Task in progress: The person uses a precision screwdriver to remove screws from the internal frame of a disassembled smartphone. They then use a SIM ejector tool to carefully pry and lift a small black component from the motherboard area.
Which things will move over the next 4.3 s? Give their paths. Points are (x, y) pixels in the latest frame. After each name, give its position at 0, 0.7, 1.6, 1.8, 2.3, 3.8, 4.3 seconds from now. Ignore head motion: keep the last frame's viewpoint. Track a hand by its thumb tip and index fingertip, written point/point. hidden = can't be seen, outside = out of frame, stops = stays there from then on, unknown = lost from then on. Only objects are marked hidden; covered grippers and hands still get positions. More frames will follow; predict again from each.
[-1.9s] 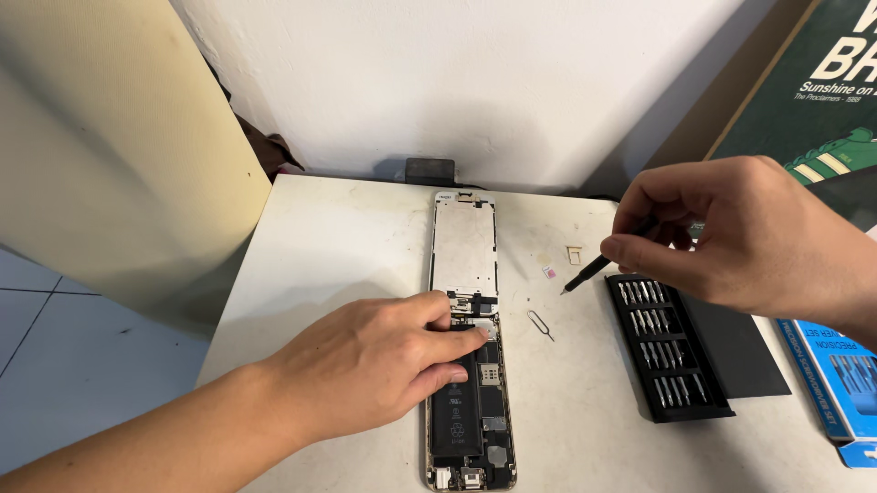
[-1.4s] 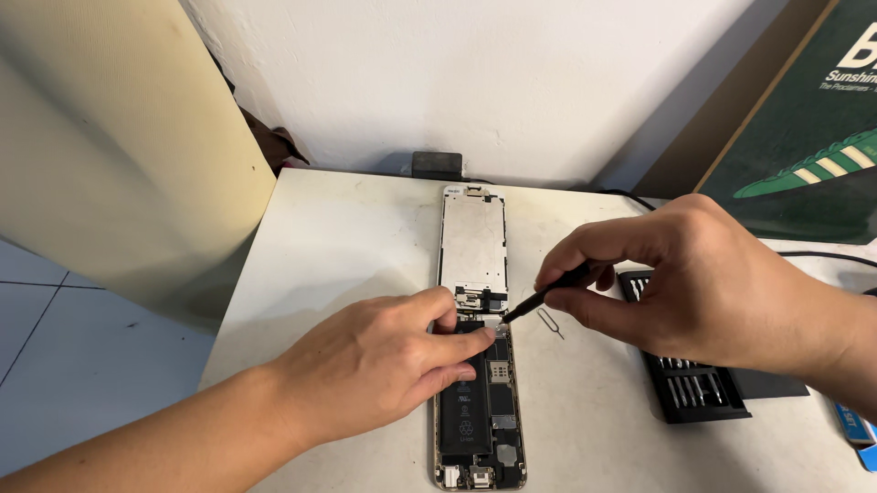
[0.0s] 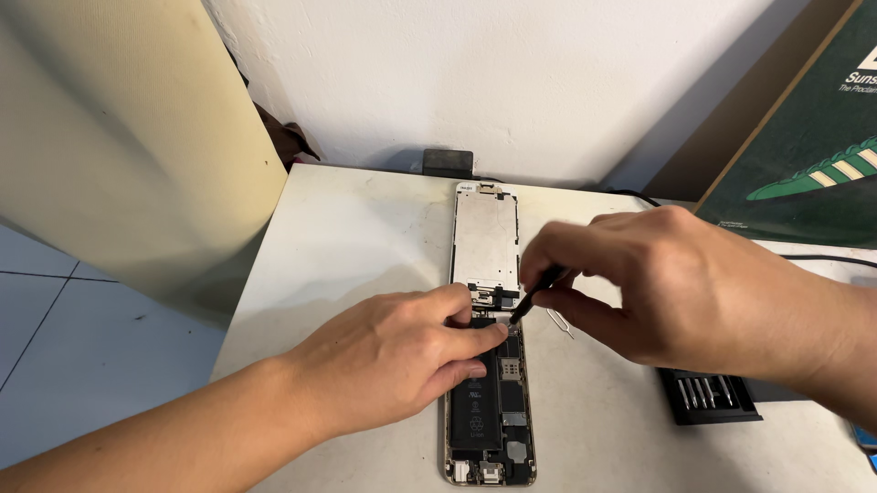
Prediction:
black precision screwdriver: (537, 290) (533, 276) (531, 285) (529, 287) (522, 273) (592, 249) (597, 262)
left hand: (477, 379)/(497, 346) (522, 321)/(507, 297) (512, 306)/(523, 311) (522, 299)/(533, 297) (535, 308)/(516, 294) (475, 379)/(490, 334) (479, 378)/(494, 332)
right hand: (549, 309)/(546, 283) (508, 312)/(560, 282) (563, 275)/(521, 265) (556, 280)/(531, 264) (534, 291)/(533, 274) (621, 213)/(618, 211) (608, 218)/(603, 220)

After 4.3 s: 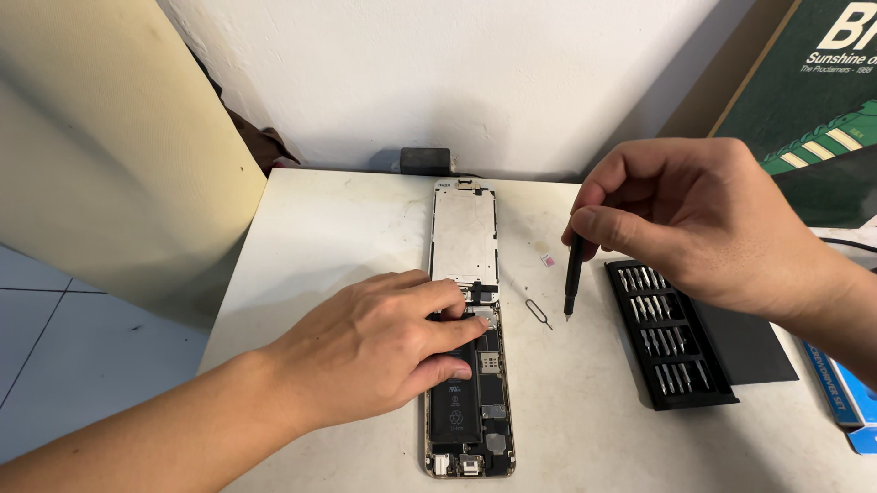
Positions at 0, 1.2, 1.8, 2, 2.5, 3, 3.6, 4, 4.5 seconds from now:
black precision screwdriver: (575, 260) (587, 237) (597, 214) (595, 212) (597, 214) (625, 221) (652, 253) (624, 290) (674, 292)
tiny screw: (526, 288) (526, 288) hidden hidden hidden hidden hidden (528, 293) (559, 267)
left hand: (464, 378)/(478, 333) (510, 298)/(513, 291) (520, 298)/(511, 300) (521, 294)/(514, 299) (514, 294)/(510, 306) (523, 273)/(523, 272) (527, 254)/(526, 273) (520, 266)/(527, 275) (529, 268)/(534, 232)
right hand: (584, 217)/(581, 219) (591, 238)/(577, 249) (603, 218)/(578, 221) (601, 216)/(576, 218) (596, 217)/(577, 218) (618, 189)/(603, 180) (700, 264)/(684, 236) (648, 313)/(604, 276) (676, 316)/(662, 281)

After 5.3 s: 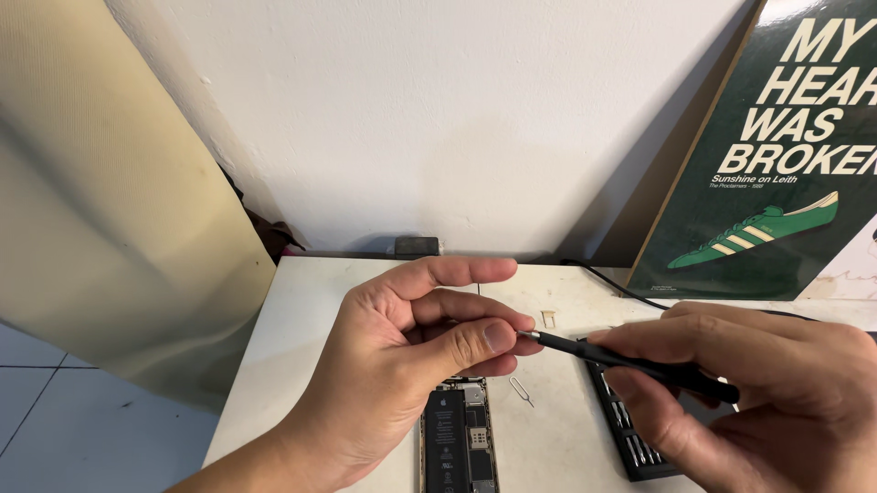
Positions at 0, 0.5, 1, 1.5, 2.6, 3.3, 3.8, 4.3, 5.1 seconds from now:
black precision screwdriver: (633, 366) (627, 348) (627, 332) (620, 336) (599, 349) (558, 369) (537, 355) (530, 346) (534, 323)
tiny screw: (519, 331) (517, 306) (522, 291) (518, 294) (506, 334) (498, 385) (494, 383) hidden hidden
left hand: (498, 324)/(513, 273) (494, 299)/(504, 239) (500, 298)/(515, 243) (504, 301)/(518, 261) (408, 305)/(423, 270) (449, 410)/(462, 384) (489, 358)/(487, 350) (516, 376)/(502, 366) (510, 359)/(501, 354)
right hand: (616, 375)/(608, 336) (610, 354)/(602, 312) (614, 340)/(609, 307) (607, 350)/(600, 317) (594, 367)/(584, 344) (558, 391)/(545, 375) (548, 376)/(527, 353) (539, 372)/(524, 360) (537, 352)/(521, 336)

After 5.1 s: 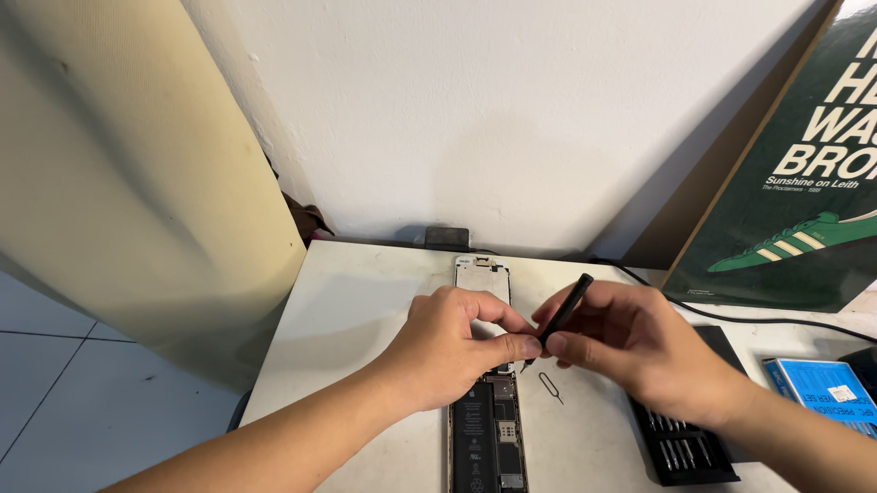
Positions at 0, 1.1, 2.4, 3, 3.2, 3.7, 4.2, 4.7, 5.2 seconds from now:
black precision screwdriver: (559, 318) (539, 328) (539, 329) (539, 329) (538, 331) (535, 340) (532, 336) (525, 340) (532, 332)
left hand: (536, 351)/(525, 347) (515, 361)/(500, 352) (515, 360)/(502, 352) (514, 359)/(501, 353) (513, 361)/(503, 353) (512, 372)/(500, 361) (515, 379)/(497, 360) (511, 377)/(499, 366) (534, 370)/(520, 347)
right hand: (561, 346)/(545, 331) (528, 354)/(522, 348) (533, 356)/(524, 352) (533, 357)/(527, 353) (533, 358)/(526, 354) (528, 371)/(527, 356) (511, 361)/(528, 351) (555, 341)/(532, 312) (535, 344)/(555, 332)

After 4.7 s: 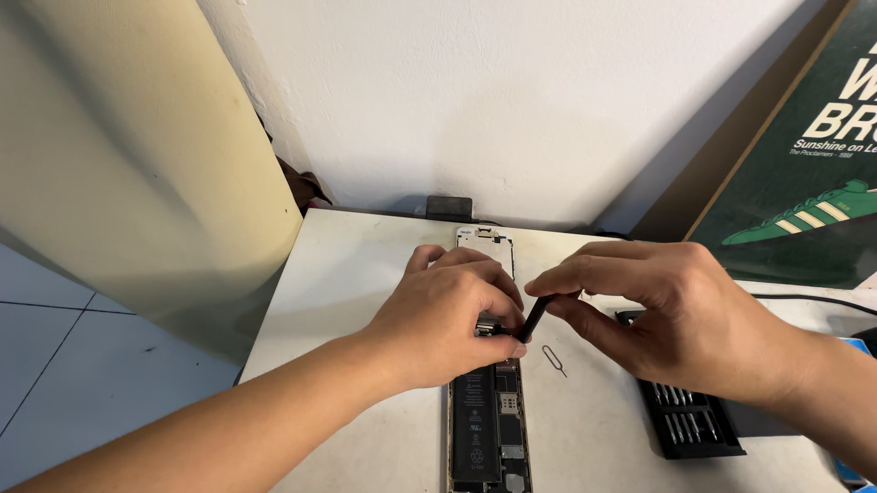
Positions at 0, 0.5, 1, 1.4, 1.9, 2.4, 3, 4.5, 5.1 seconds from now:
black precision screwdriver: (532, 319) (540, 311) (532, 312) (547, 308) (538, 313) (536, 323) (538, 320) stops
left hand: (516, 357)/(503, 346) (542, 350)/(526, 326) (528, 338)/(537, 322) (535, 347)/(532, 331) (541, 355)/(524, 316) (532, 345)/(536, 311) (538, 347)/(545, 319) (528, 341)/(531, 326) (530, 344)/(528, 325)
right hand: (564, 321)/(540, 289) (543, 323)/(565, 311) (542, 327)/(538, 301) (533, 327)/(569, 310) (537, 334)/(562, 313) (546, 331)/(547, 308) (549, 330)/(553, 309) (548, 332)/(551, 295) (540, 330)/(558, 302)

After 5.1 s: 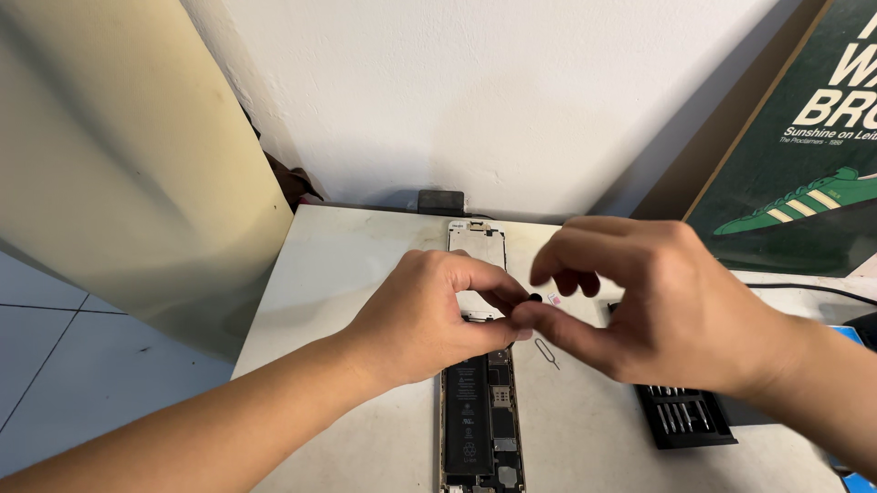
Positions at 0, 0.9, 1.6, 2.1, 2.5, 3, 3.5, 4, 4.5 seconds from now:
black precision screwdriver: (530, 304) (514, 313) (505, 312) (504, 304) (508, 313) stops
left hand: (524, 334)/(523, 315) (510, 324)/(527, 297) (515, 322)/(516, 300) (505, 305)/(521, 258) (511, 312)/(527, 284) (509, 314)/(528, 285) (509, 314)/(528, 288) stops
right hand: (534, 320)/(552, 291) (591, 275)/(580, 258) (653, 281)/(642, 268) (650, 286)/(654, 264) (645, 288)/(649, 265) (646, 288)/(644, 268) (646, 287)/(640, 273) stops

